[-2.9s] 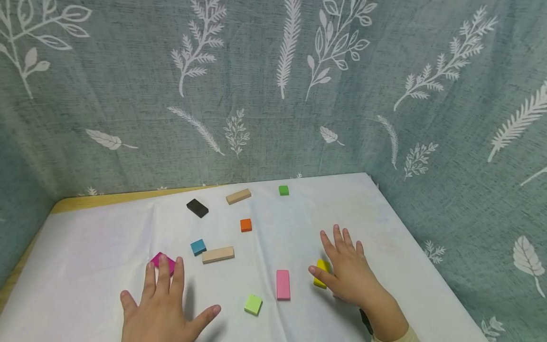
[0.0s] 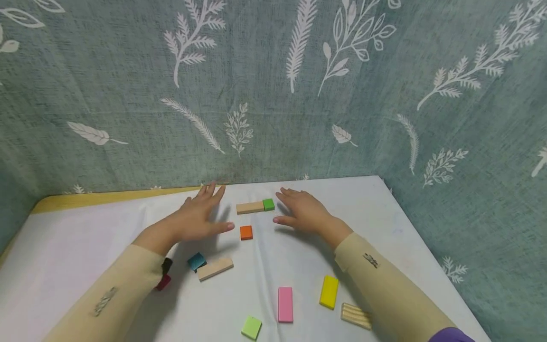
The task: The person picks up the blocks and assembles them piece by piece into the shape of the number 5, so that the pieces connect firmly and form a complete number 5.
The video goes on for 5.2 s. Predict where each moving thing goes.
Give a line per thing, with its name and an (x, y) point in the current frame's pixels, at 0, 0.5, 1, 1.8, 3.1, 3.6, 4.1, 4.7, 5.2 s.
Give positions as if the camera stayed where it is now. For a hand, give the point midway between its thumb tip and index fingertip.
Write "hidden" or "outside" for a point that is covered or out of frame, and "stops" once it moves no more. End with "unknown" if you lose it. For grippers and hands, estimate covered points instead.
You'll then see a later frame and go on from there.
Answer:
dark brown block: (193, 210) (193, 210) (193, 210) (196, 211) (230, 218) stops
left hand: (224, 206) (196, 268) (188, 255) (192, 207) (230, 214) (228, 211) (198, 247) (206, 265) (168, 265)
right hand: (268, 207) (261, 229) (248, 237) unknown

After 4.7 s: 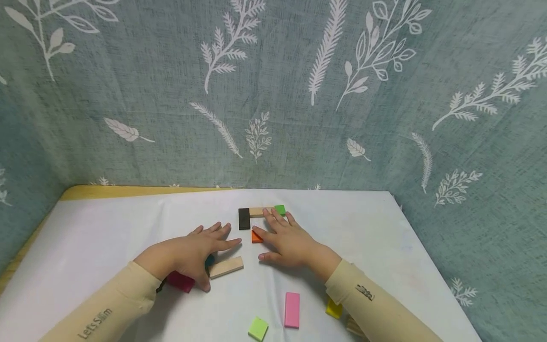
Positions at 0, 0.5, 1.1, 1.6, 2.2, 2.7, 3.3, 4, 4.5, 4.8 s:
magenta block: (179, 281) (179, 281) (187, 281) (191, 279) (183, 284) (184, 284) (182, 289) (191, 285) (192, 285) (189, 282)
small orange square block: (256, 237) (257, 236) (258, 236) (259, 236) (261, 237) (259, 240) (297, 244) stops
left hand: (220, 263) (185, 259) (172, 275) (177, 269) (182, 278) (181, 274) (185, 285) (191, 276) stops

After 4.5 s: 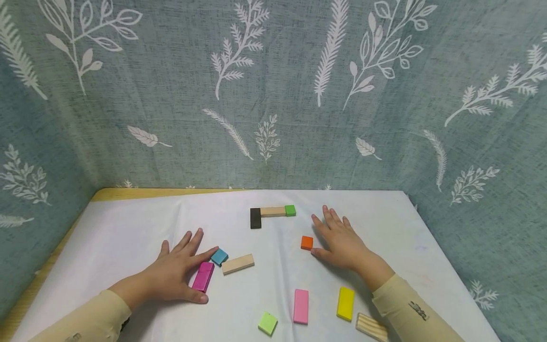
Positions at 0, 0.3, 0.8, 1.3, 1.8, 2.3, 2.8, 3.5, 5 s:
magenta block: (203, 277) (200, 274) (252, 234) (260, 240) stops
left hand: (209, 271) (207, 268) (251, 231) (252, 219) (252, 216) (252, 221) unknown

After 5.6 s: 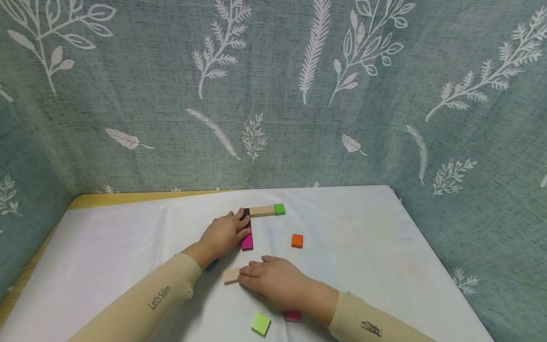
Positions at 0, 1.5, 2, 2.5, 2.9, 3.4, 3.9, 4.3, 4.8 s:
plain long wooden block: (238, 275) (256, 273) (258, 272) (274, 248) (269, 242) stops
right hand: (240, 281) (249, 270) (254, 265) (268, 240) (267, 237) (261, 235) (261, 237) (258, 237) (270, 229)

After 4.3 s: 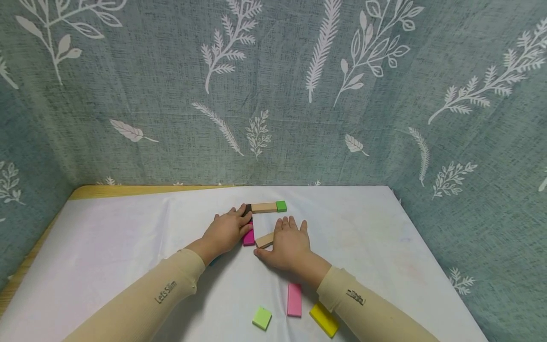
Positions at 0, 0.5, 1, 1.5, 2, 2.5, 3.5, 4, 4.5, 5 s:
striped wood-grain block: (361, 315) (361, 315) (361, 315) (361, 315) (361, 315) (361, 315) (361, 315) (361, 315) (364, 313) (362, 327)
left hand: (245, 219) (246, 219) (247, 219) (247, 218) (237, 208) (186, 206) (188, 216) (188, 224) (188, 228) unknown
right hand: (261, 233) (273, 226) (293, 236) (291, 235) (289, 231) (284, 231) (291, 234) (333, 298) (360, 316) (353, 313)

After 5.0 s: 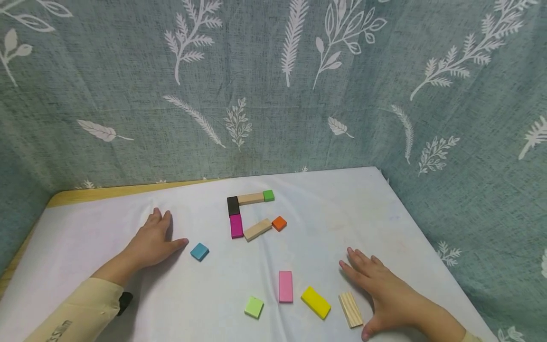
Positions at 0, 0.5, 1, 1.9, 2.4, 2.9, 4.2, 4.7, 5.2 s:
striped wood-grain block: (351, 310) (342, 298) (338, 293) (295, 239) (290, 237) hidden (288, 241) stops
right hand: (341, 297) (328, 296) (324, 290) (285, 239) (280, 236) unknown

